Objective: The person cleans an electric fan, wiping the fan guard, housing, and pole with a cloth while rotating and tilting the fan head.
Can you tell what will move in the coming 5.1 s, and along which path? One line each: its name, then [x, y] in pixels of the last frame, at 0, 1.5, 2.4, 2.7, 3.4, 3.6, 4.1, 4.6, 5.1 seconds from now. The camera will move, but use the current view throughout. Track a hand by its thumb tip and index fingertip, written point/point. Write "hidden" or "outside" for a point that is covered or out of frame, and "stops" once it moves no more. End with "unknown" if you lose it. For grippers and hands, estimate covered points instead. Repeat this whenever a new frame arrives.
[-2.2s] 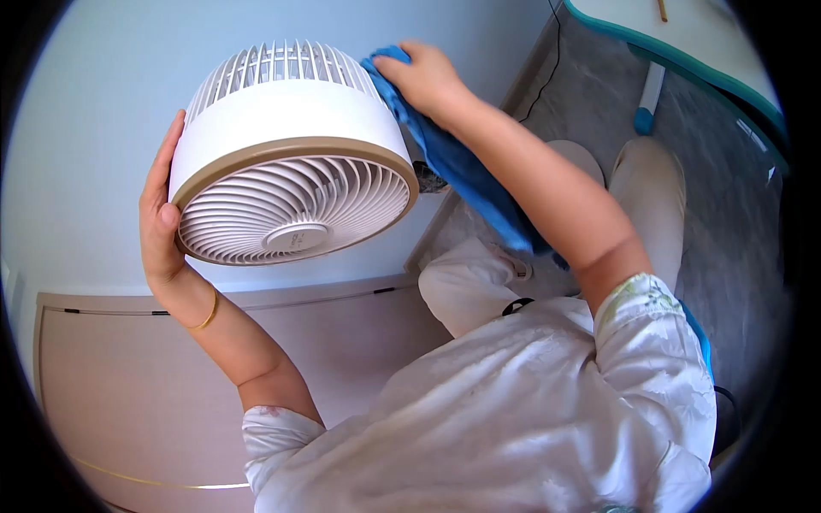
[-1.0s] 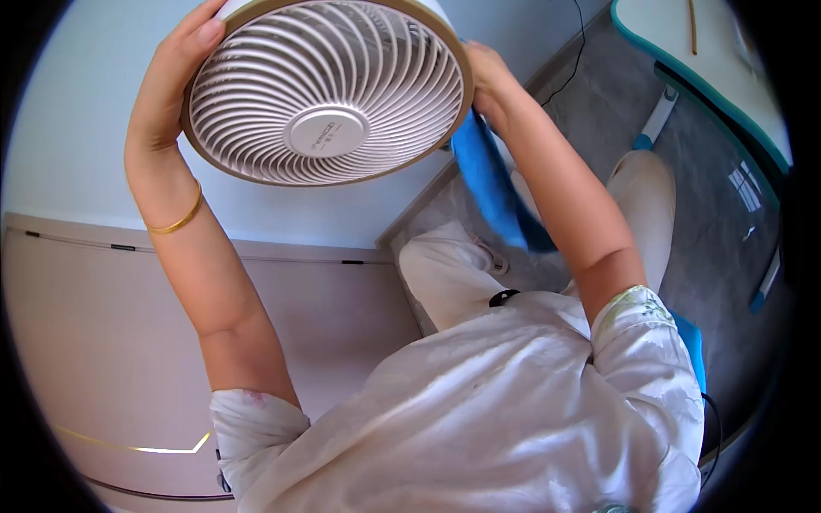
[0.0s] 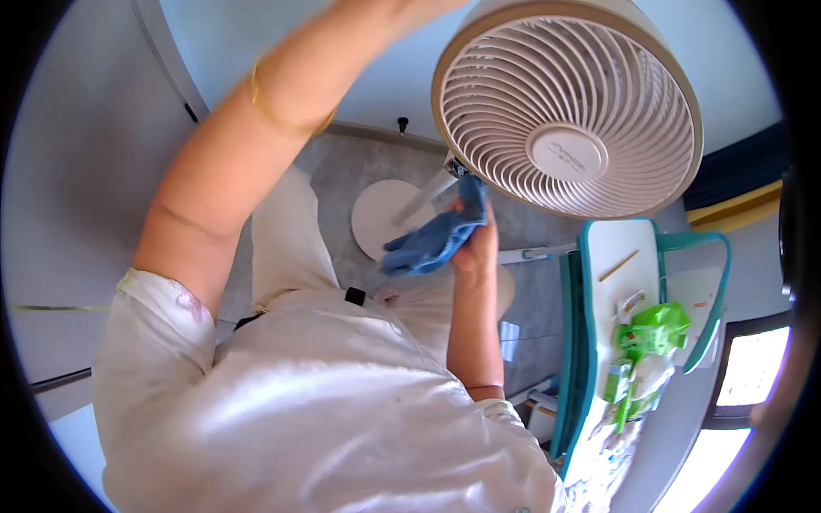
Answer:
white pedestal fan: hidden [445, 48] [479, 43] [484, 39] [501, 28] [501, 40] [507, 28] [518, 44] [527, 43]
blue cloth: hidden [409, 82] [382, 72] [349, 90] [358, 64] [370, 67] [358, 43] [388, 25] [323, 93]

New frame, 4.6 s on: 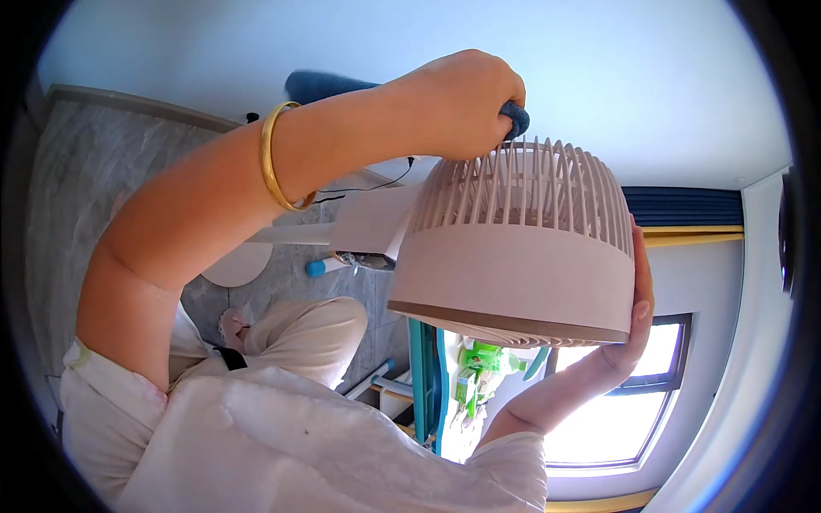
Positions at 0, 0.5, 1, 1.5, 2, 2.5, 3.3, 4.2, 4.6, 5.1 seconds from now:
white pedestal fan: [516, 250] [528, 263] [541, 269] [539, 271] [519, 261] [499, 258] [511, 254] [513, 286] stops
blue cloth: [333, 87] [254, 296] [366, 75] [451, 51] [458, 212] [396, 188] [430, 215] [422, 412] [432, 410] [415, 384]
thin white stick: hidden hidden hidden hidden hidden hidden hidden hidden [449, 410] [460, 373]
left hand: [497, 123]/[500, 115] [523, 186]/[534, 173] [550, 211]/[559, 200] [594, 210]/[604, 201] [431, 256]/[450, 229] [397, 207]/[402, 190] [420, 249]/[431, 218] [439, 410]/[449, 376] [444, 399]/[451, 379] [424, 371]/[424, 358]
right hand: [645, 305]/[636, 227] [650, 309]/[637, 225] [650, 311]/[644, 228] [650, 316]/[644, 237] [646, 308]/[635, 230] [649, 304]/[636, 237] [647, 294]/[633, 228] [414, 409]/[424, 406] [431, 410]/[424, 401] [478, 365]/[472, 355]

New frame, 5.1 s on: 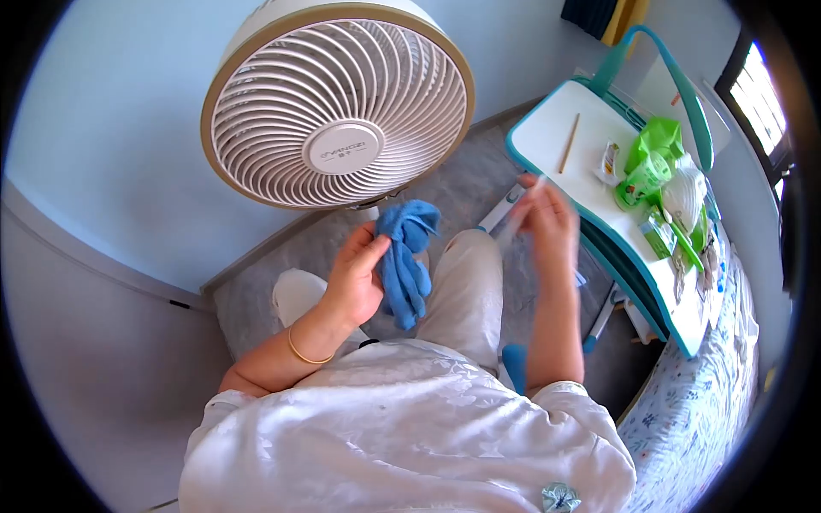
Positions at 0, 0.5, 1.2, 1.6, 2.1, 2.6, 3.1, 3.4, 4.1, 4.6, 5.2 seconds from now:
white pedestal fan: [337, 109] [337, 109] [337, 109] [332, 87] [336, 89] [335, 87] [343, 90] [339, 93] [341, 99] [329, 107] [337, 106]
blue cloth: [405, 256] [397, 280] [481, 195] outside [226, 34] [234, 25] [430, 67] [453, 192] [408, 233] [343, 26] [377, 305]
thin white stick: [516, 215] hidden hidden [578, 189] stops
left hand: [385, 235]/[394, 225] [399, 293]/[391, 268] [208, 164]/[183, 98] [199, 120]/[208, 76] [198, 118]/[208, 77] [203, 115]/[199, 82] [203, 114]/[210, 75] [196, 114]/[213, 71] [199, 108]/[220, 68] stops
right hand: [535, 189]/[523, 184] [601, 135]/[607, 130] [505, 83]/[496, 25] outside [224, 26]/[227, 18] [230, 24]/[234, 18] outside [487, 92]/[482, 90] [408, 126]/[411, 97] [355, 73]/[350, 45] [353, 156]/[341, 141]

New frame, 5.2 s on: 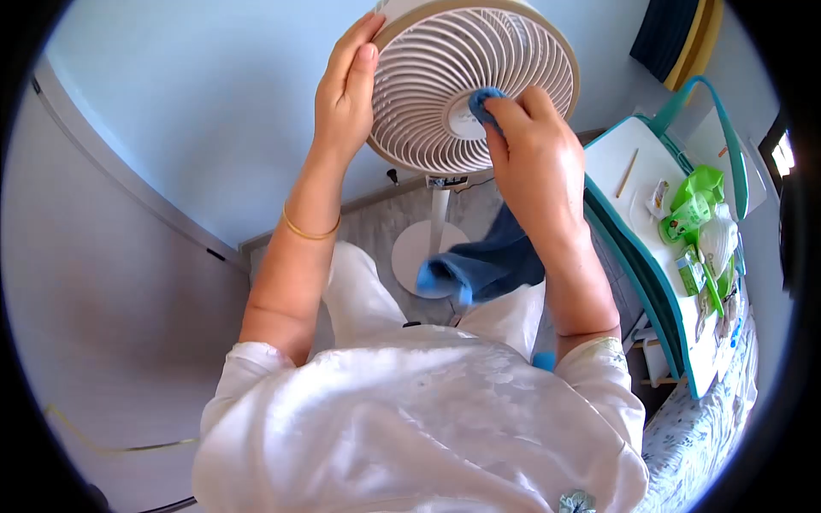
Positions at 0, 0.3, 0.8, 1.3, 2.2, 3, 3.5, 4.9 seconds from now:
white pedestal fan: [464, 87] [471, 101] [465, 104] [404, 95] [370, 76] [351, 77] [313, 89] [309, 92]
blue cloth: [490, 256] [535, 210] [521, 247] [509, 213] [503, 201] [500, 184] [456, 159] [453, 109]
left hand: [368, 45]/[380, 21] [369, 46]/[375, 22] [334, 111]/[348, 90] [440, 211]/[426, 176] [463, 185]/[457, 176] [438, 199]/[443, 184] [427, 199]/[420, 178] [434, 198]/[427, 185]
right hand: [498, 126]/[493, 111] [449, 161]/[438, 137] [545, 168]/[558, 158] [513, 188]/[523, 180] [479, 149]/[477, 142] [513, 163]/[502, 160] [462, 158]/[457, 155] [461, 107]/[449, 102]

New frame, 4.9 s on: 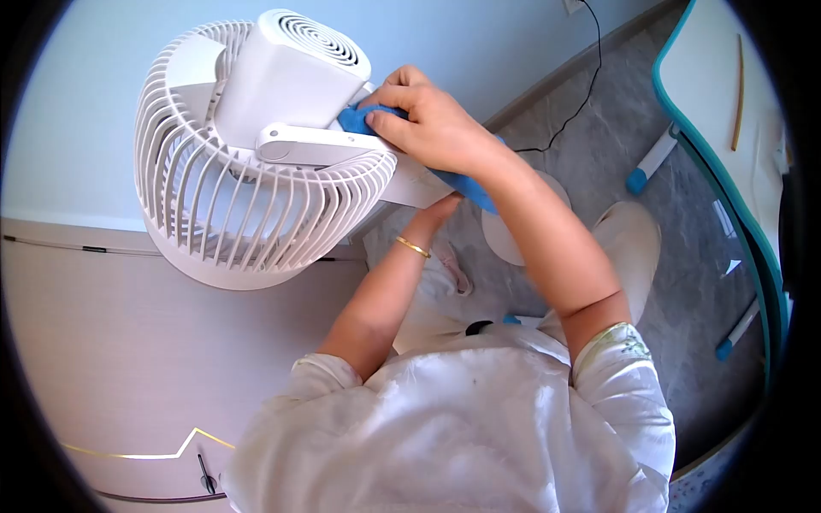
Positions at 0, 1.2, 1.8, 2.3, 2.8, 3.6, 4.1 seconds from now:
white pedestal fan: [267, 154] [287, 117] [285, 133] [311, 126] [323, 115] [310, 109] [274, 103]
blue cloth: [372, 123] [569, 178] [475, 203] [515, 211] [458, 174] [501, 240] [528, 188]
left hand: [472, 185]/[467, 162] [469, 149]/[453, 145] [472, 165]/[469, 143] [462, 155]/[437, 146] [440, 142]/[447, 131] [463, 155]/[452, 146] [442, 136]/[437, 134]
right hand: [376, 117]/[370, 108] [567, 163]/[572, 153] [471, 166]/[476, 149] [508, 177]/[506, 170] [455, 154]/[455, 148] [522, 205]/[513, 204] [541, 175]/[534, 176]

